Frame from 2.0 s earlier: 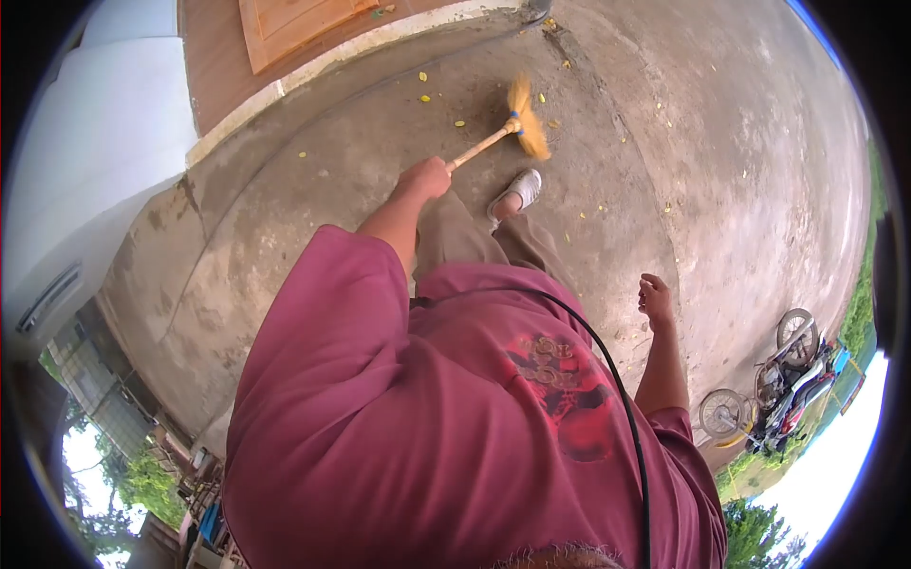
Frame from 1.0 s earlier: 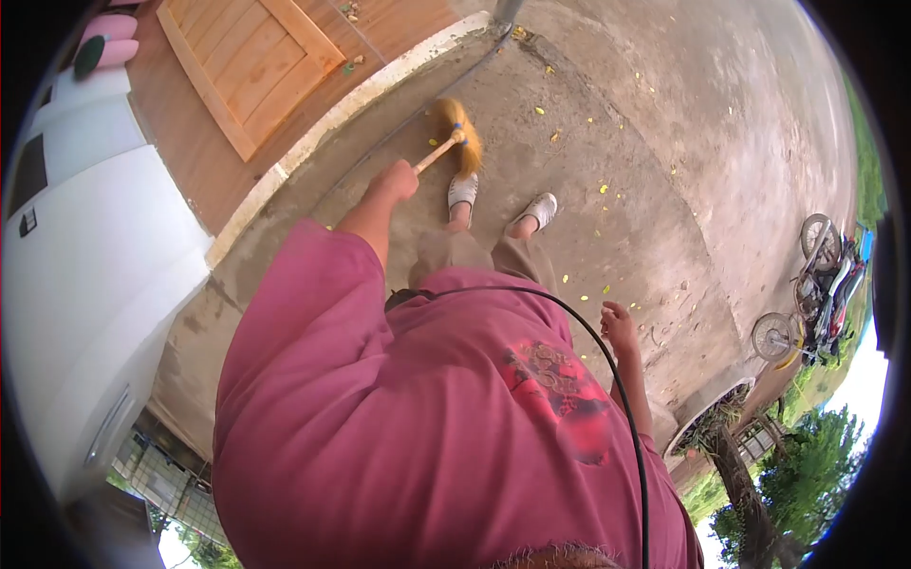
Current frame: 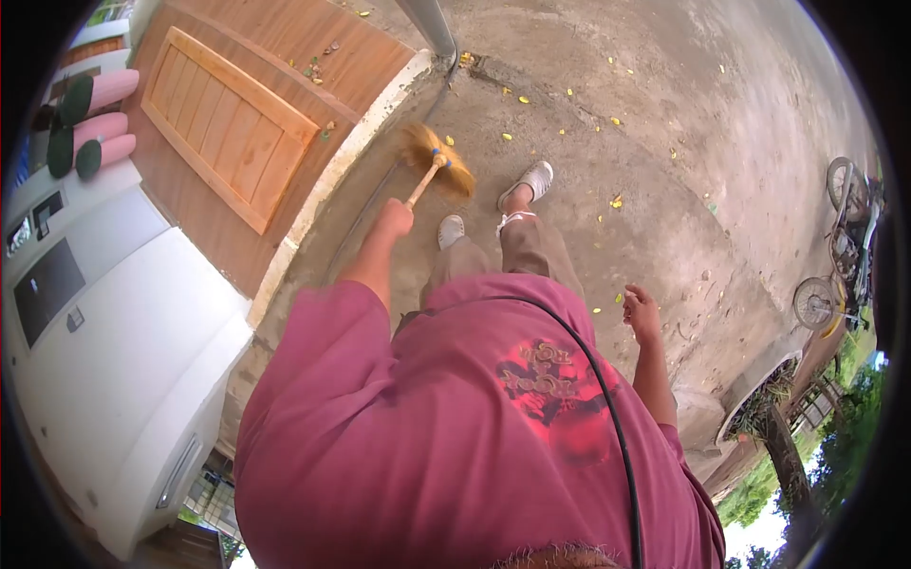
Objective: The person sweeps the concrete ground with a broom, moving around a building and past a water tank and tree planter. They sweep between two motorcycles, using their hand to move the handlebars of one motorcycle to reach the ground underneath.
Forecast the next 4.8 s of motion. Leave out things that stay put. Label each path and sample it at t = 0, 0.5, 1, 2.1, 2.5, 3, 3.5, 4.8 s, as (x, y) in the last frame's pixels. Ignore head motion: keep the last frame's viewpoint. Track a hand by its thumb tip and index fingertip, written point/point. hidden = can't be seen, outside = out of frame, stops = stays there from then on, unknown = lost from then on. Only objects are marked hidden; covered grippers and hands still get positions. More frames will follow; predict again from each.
straw broom with bamboo handle: (434, 166) (459, 105) (496, 5) (646, 155) (560, 421) (500, 373) (644, 74) (716, 230)
left hand: (410, 211)/(401, 214) (399, 200)/(399, 209) (456, 63)/(456, 72) (537, 174)/(528, 176) (509, 379)/(511, 363) (525, 164)/(533, 149) (476, 15)/(478, 9) (667, 152)/(666, 143)
right hand: (628, 293)/(625, 288) (649, 296)/(646, 292) (624, 278)/(622, 273) (497, 348)/(499, 338) (518, 379)/(517, 363) (467, 359)/(467, 357) (582, 111)/(580, 112) (653, 250)/(650, 247)

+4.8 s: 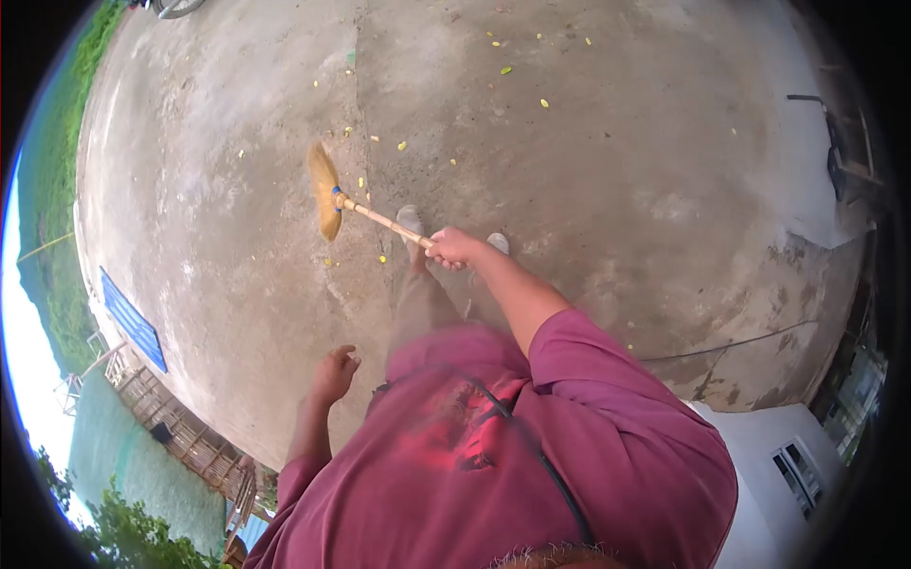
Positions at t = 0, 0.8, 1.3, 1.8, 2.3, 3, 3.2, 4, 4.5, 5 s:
straw broom with bamboo handle: (350, 205) (681, 251) (708, 163) (583, 83) (351, 45) (661, 100) (676, 123) (694, 51) outside outside
left hand: (358, 361)/(352, 350) (298, 182)/(298, 182) (338, 150)/(335, 154) (258, 146)/(259, 149) (246, 104)/(247, 104) (296, 42)/(296, 46) (312, 22)/(310, 30) (332, 4)/(327, 11) (305, 28)/(302, 38) (294, 16)/(292, 23)
right hand: (428, 254)/(429, 256) (659, 306)/(653, 312) (703, 215)/(700, 222) (566, 108)/(571, 112) (418, 79)/(422, 88) (654, 134)/(656, 143) (677, 145)/(676, 151) (713, 82)/(712, 90) (535, 2)/(533, 8) outside

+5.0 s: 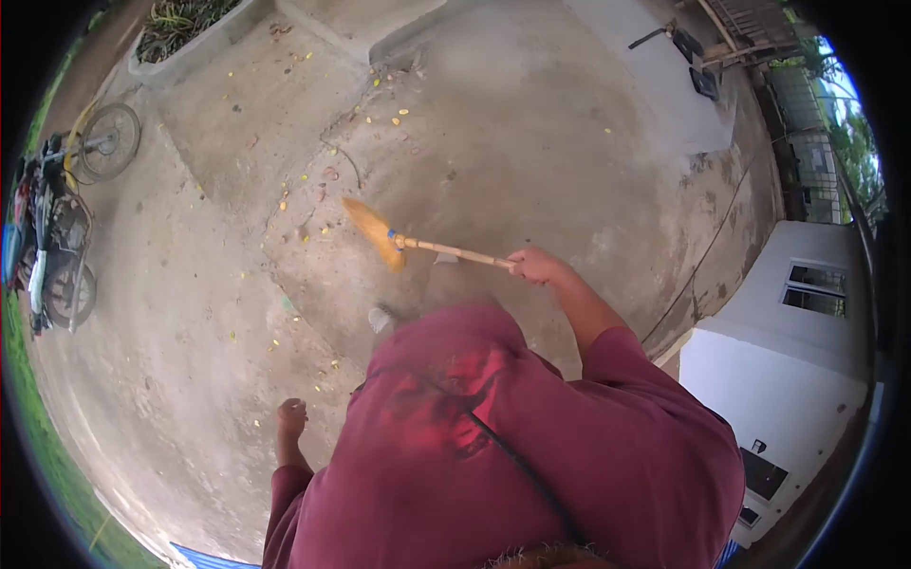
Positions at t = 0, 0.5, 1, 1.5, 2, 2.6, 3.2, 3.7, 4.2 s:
straw broom with bamboo handle: (411, 242) (534, 125) (315, 163) (469, 58) (372, 58) (437, 19) (368, 47) (410, 40) (261, 129)
left hand: (304, 402)/(302, 402) (309, 329)/(304, 328) (309, 332)/(304, 334) (252, 307)/(251, 311) (301, 189)/(296, 198) (311, 220)/(307, 231) (299, 213)/(295, 224) (296, 238)/(293, 248) (296, 310)/(296, 317)
right hand: (512, 271)/(506, 266) (548, 147)/(552, 155) (395, 155)/(394, 160) (515, 72)/(520, 78) (426, 59)/(428, 64) (478, 12)/(482, 15) (461, 19)/(459, 24) (430, 37)/(435, 39) (350, 82)/(353, 81)

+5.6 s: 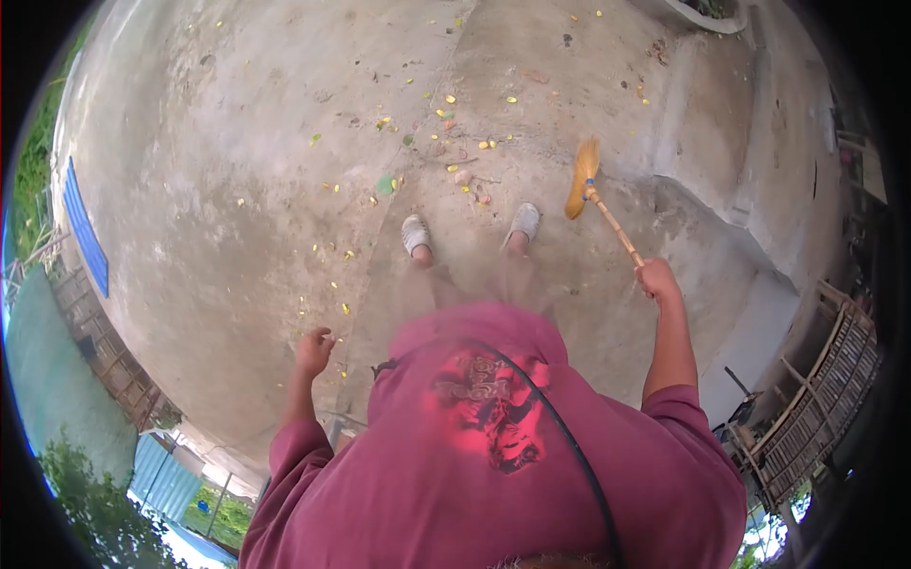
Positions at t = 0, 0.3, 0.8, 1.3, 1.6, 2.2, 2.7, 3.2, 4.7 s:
straw broom with bamboo handle: (595, 198) (493, 178) (413, 183) (581, 252) (410, 206) (599, 204) (505, 110) (581, 114) (647, 35)
left hand: (333, 338)/(329, 333) (283, 360)/(281, 355) (313, 351)/(310, 344) (308, 343)/(304, 336) (291, 357)/(287, 350) (303, 274)/(298, 267) (360, 341)/(350, 335) (330, 243)/(327, 242) (471, 13)/(457, 17)
right hand: (639, 271)/(637, 277) (524, 217)/(524, 227) (517, 273)/(516, 275) (589, 292)/(592, 304) (462, 265)/(462, 266) (634, 289)/(632, 292) (533, 150)/(532, 155) (647, 207)/(647, 210) (672, 84)/(671, 88)

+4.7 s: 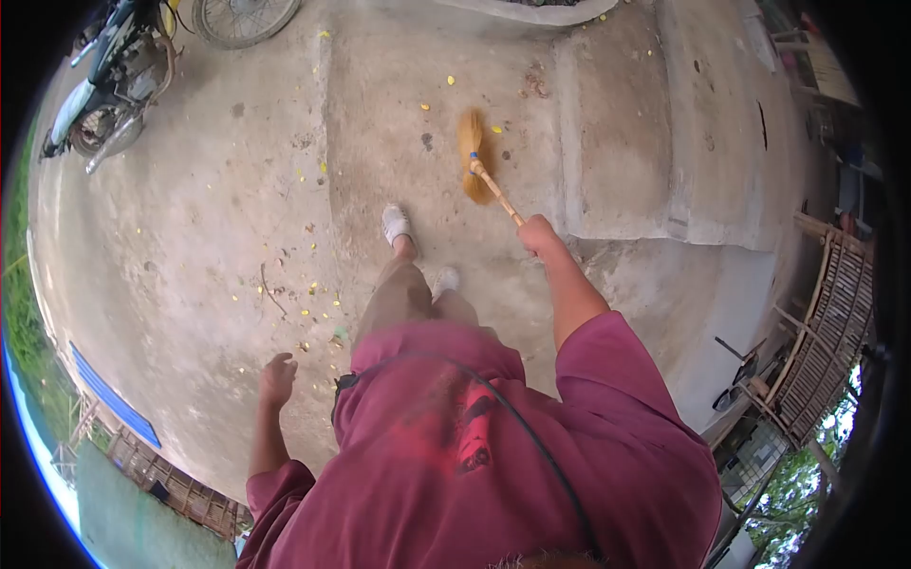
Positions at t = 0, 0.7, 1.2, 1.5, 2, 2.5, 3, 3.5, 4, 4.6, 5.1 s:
straw broom with bamboo handle: (480, 169) (574, 88) (544, 32) (570, 41) (383, 47) (437, 81) (260, 129) (543, 45) outside (293, 22) outside
left hand: (296, 365)/(291, 357) (285, 312)/(280, 309) (381, 231)/(371, 230) (382, 268)/(370, 269) (411, 300)/(401, 301) (420, 350)/(415, 350) (374, 364)/(372, 363) (321, 280)/(319, 285) (293, 119)/(289, 129) (310, 234)/(315, 243) (249, 198)/(254, 207)
right hand: (521, 232)/(522, 236) (595, 128)/(596, 136) (647, 89)/(646, 93) (584, 66)/(583, 68) (505, 57)/(507, 57) (480, 80)/(481, 78) (383, 86)/(385, 86) (566, 60)/(564, 60) outside (337, 1)/(338, 0) outside

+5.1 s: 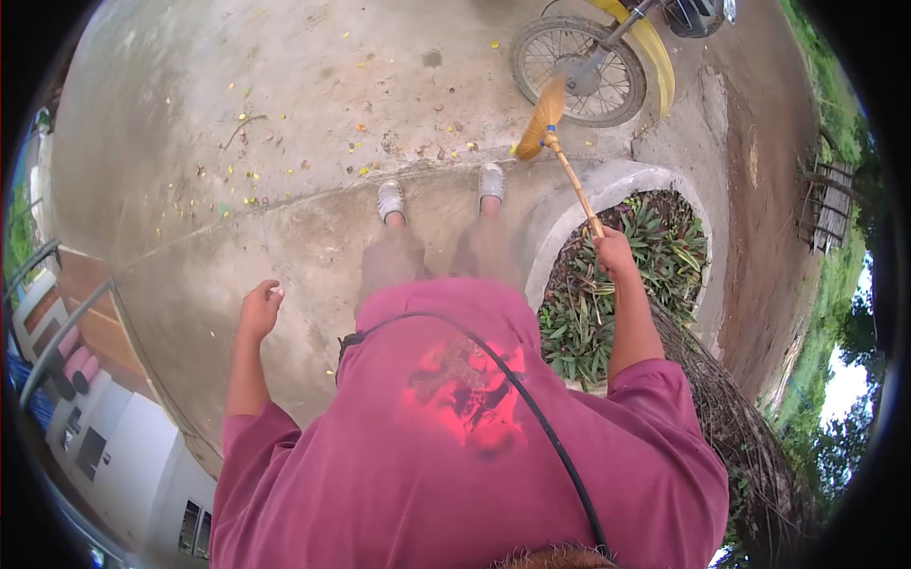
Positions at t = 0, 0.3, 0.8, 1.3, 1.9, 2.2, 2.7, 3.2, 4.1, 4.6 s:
straw broom with bamboo handle: (554, 144) (550, 130) (500, 99) (445, 110) (467, 103) (461, 83) (357, 9) (449, 56) (235, 50) (396, 98)
left hand: (280, 293)/(276, 285) (369, 347)/(363, 342) (393, 326)/(384, 320) (384, 349)/(381, 346) (378, 338)/(376, 337) (382, 295)/(380, 297) (339, 238)/(337, 241) (329, 205)/(328, 208) (425, 64)/(427, 75) (544, 62)/(549, 72)
right hand: (593, 239)/(590, 234) (568, 175)/(570, 178) (584, 174)/(583, 171) (472, 131)/(473, 127) (526, 120)/(530, 118) (462, 78)/(461, 74) (466, 36)/(459, 35) (464, 57)/(460, 55) outside (408, 30)/(407, 27)

